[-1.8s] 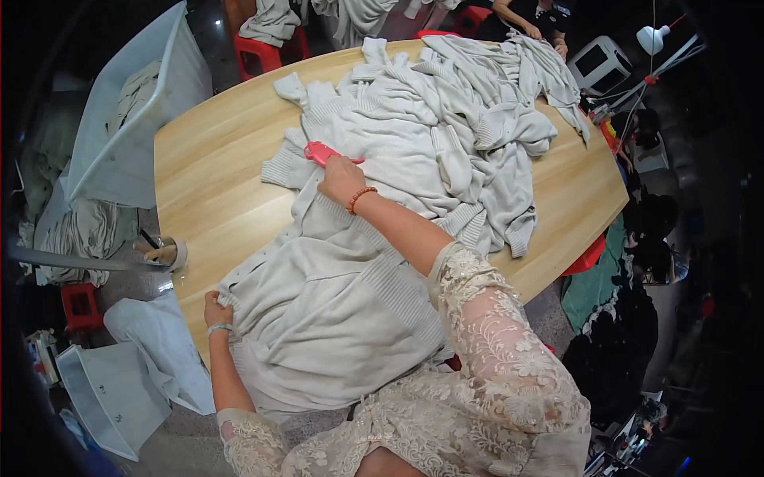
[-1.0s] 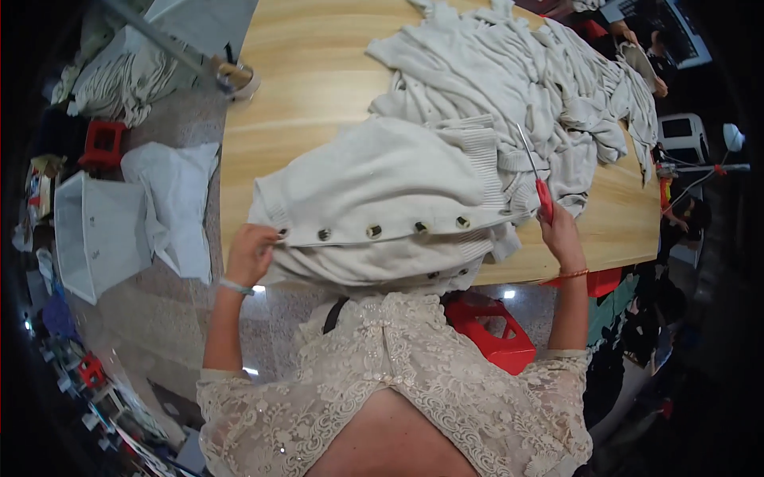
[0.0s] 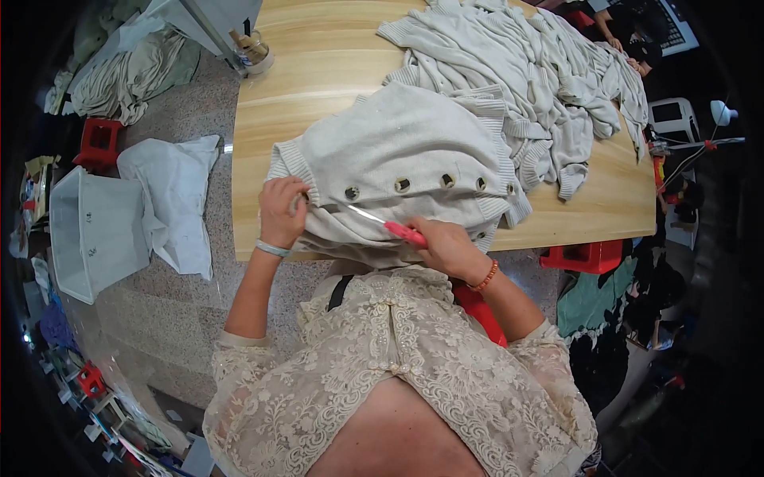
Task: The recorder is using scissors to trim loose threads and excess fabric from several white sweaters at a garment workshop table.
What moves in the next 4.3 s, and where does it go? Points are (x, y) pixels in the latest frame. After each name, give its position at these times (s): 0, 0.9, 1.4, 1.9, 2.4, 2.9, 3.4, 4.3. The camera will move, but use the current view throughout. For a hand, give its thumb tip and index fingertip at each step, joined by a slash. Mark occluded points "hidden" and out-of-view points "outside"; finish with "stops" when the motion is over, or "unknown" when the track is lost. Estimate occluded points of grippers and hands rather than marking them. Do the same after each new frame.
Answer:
red air blow gun with metal nozzle: (402, 231) (467, 239) (493, 248) (504, 260) (509, 256) (517, 248) (529, 244) (566, 223)
off-white buttoned cardigan: (400, 155) (410, 156) (422, 166) (444, 170) (451, 167) (442, 161) (437, 165) (464, 162)
off-white buttoned cardigan: (472, 54) (472, 54) (472, 54) (472, 54) (472, 54) (472, 54) (472, 54) (484, 64)
left hand: (306, 204)/(309, 193) (399, 195)/(398, 179) (439, 191)/(446, 176) (458, 197)/(464, 188) (468, 199)/(474, 195) (475, 198)/(482, 189) (478, 198)/(478, 185) (526, 97)/(523, 90)
right hand: (412, 247)/(412, 231) (468, 258)/(474, 247) (490, 264)/(496, 256) (500, 272)/(505, 264) (510, 267)/(512, 260) (522, 262)/(524, 257) (534, 254)/(535, 251) (561, 228)/(561, 233)

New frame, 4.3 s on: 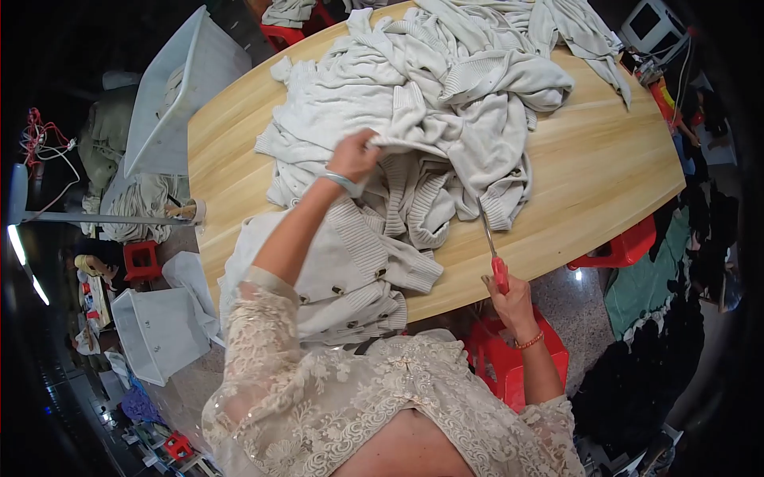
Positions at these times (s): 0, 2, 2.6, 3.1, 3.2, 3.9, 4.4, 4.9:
red air blow gun with metal nozzle: (498, 268) (353, 297) (345, 235) (300, 269) (297, 246) (426, 250) (398, 200) (418, 236)
off-white buttoned cardigan: (358, 119) (304, 234) (300, 244) (261, 270) (262, 272) (281, 268) (281, 263) (284, 255)
left hand: (378, 149)/(378, 139) (211, 303)/(210, 295) (252, 262)/(248, 246) (233, 384)/(231, 372) (237, 382)/(236, 371) (260, 367)/(258, 358) (239, 339)/(239, 332) (348, 283)/(341, 257)
right hand: (486, 280)/(494, 281) (366, 314)/(361, 301) (346, 257)/(343, 244) (317, 291)/(321, 272) (310, 270)/(319, 253) (418, 287)/(431, 280) (397, 233)/(412, 230) (426, 247)/(424, 236)

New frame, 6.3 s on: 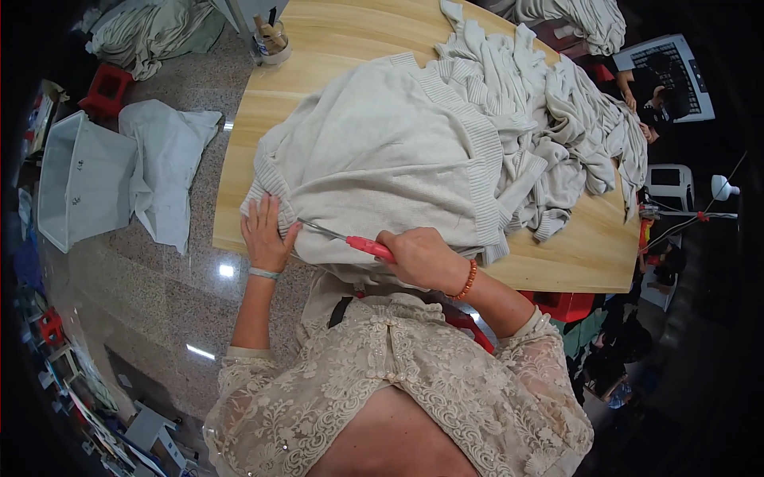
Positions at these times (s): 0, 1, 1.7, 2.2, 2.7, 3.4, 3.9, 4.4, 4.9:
red air blow gun with metal nozzle: (365, 246) (461, 234) (404, 210) (448, 192) (488, 132) (354, 78) (487, 41) (536, 156) (443, 82)
off-white buttoned cardigan: (382, 167) (382, 167) (380, 160) (377, 166) (401, 170) (391, 170) (394, 150) (400, 178) (389, 176)
left hand: (294, 225)/(273, 198) (405, 198)/(397, 161) (285, 139)/(278, 148) (294, 122)/(293, 114) (379, 189)/(355, 164) (413, 235)/(421, 220) (319, 206)/(327, 187) (311, 238)/(318, 220) (299, 244)/(301, 228)
right hand: (385, 259)/(388, 248) (465, 251)/(471, 242) (412, 228)/(415, 215) (449, 206)/(449, 193) (477, 151)/(484, 165) (357, 101)/(366, 92) (470, 55)/(476, 66) (526, 165)/(525, 168) (444, 108)/(449, 101)

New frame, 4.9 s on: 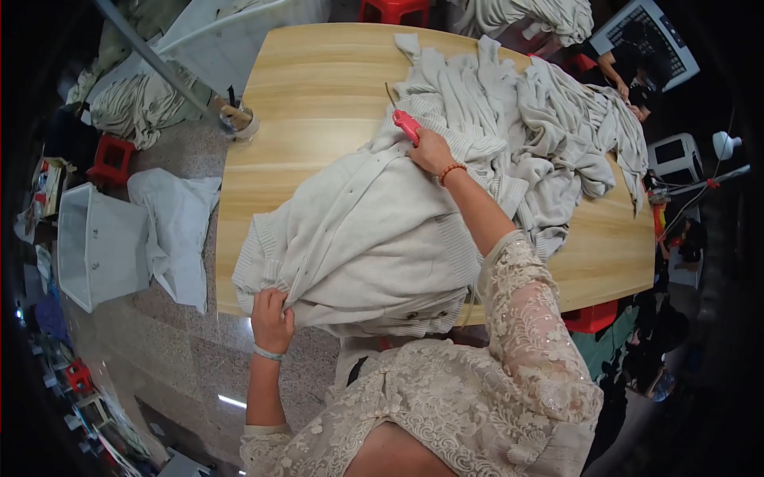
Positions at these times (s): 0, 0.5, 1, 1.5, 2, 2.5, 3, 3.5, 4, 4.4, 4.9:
red air blow gun with metal nozzle: (406, 124) (534, 191) (470, 299) (411, 323) (447, 317) (441, 315) (438, 320) (453, 327) (499, 315) (494, 325) (508, 329)
off-white buttoned cardigan: (364, 233) (384, 235) (377, 236) (373, 242) (373, 243) (374, 241) (378, 241) (384, 240) (389, 243) (396, 237) (400, 241)
left hand: (287, 308)/(285, 294) (289, 302)/(292, 290) (307, 307)/(303, 300) (315, 307)/(309, 299) (346, 308)/(348, 303) (345, 302)/(333, 294) (357, 296)/(355, 292) (382, 301)/(383, 296) (429, 300)/(435, 288) (427, 291)/(430, 281) (450, 281)/(457, 274)
right hand: (412, 151)/(417, 142) (527, 212)/(531, 207) (478, 306)/(475, 290) (425, 333)/(416, 318) (457, 323)/(451, 309) (455, 322)/(448, 308) (450, 329)/(444, 311) (467, 337)/(465, 322) (504, 327)/(503, 313) (499, 338)/(498, 324) (513, 341)/(516, 330)

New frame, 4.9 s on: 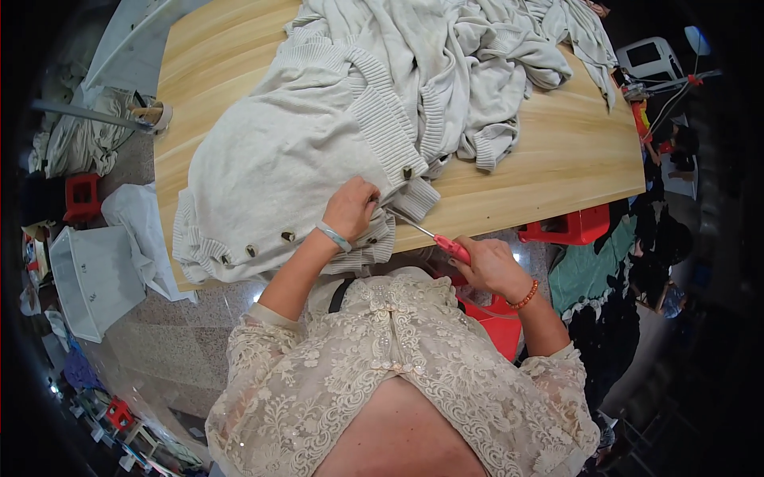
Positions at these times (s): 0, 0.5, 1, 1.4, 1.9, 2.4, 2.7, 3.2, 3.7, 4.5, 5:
red air blow gun with metal nozzle: (449, 247) (446, 248) (463, 239) (476, 232) (492, 229) (478, 192) (416, 171) (405, 160) (283, 87) (513, 133) (435, 125)
off-white buttoned cardigan: (298, 173) (299, 161) (297, 166) (307, 158) (304, 161) (304, 161) (304, 161) (304, 161) (304, 161) hidden hidden
off-white buttoned cardigan: (412, 66) (412, 66) (412, 66) (412, 66) (422, 55) outside (261, 64) (269, 60) (253, 61) (256, 198) (265, 169)
left hand: (371, 204)/(374, 194) (369, 210)/(371, 199) (397, 188)/(397, 179) (412, 181)/(408, 170) (439, 135)/(434, 118) (137, 0)/outside (202, 124)/(191, 120) (305, 85)/(299, 64) (207, 156)/(225, 135) (168, 311)/(173, 310) (294, 216)/(283, 190)
right hand: (457, 261)/(460, 247) (453, 262)/(457, 250) (466, 254)/(473, 242) (475, 245)/(481, 235) (492, 237)/(497, 221) (469, 198)/(474, 198) (418, 185)/(418, 175) (404, 172)/(404, 165) (285, 113)/(285, 92) (488, 170)/(469, 156) (443, 138)/(442, 118)

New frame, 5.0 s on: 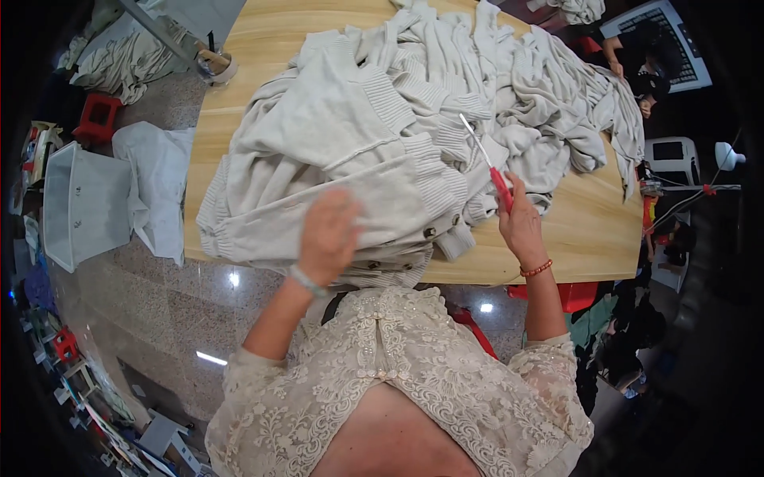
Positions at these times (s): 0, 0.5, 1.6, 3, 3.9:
red air blow gun with metal nozzle: (500, 186) (458, 233) (427, 245) (303, 272) (420, 136)
off-white buttoned cardigan: (328, 167) (328, 167) (328, 167) (330, 162) (313, 137)
left hand: (355, 225)/(355, 199) (430, 209)/(435, 181) (352, 226)/(324, 183) (230, 203)/(231, 191) (314, 235)/(321, 224)
right hand: (503, 199)/(508, 182) (464, 248)/(470, 237) (436, 260)/(436, 244) (313, 288)/(313, 267) (392, 150)/(403, 161)

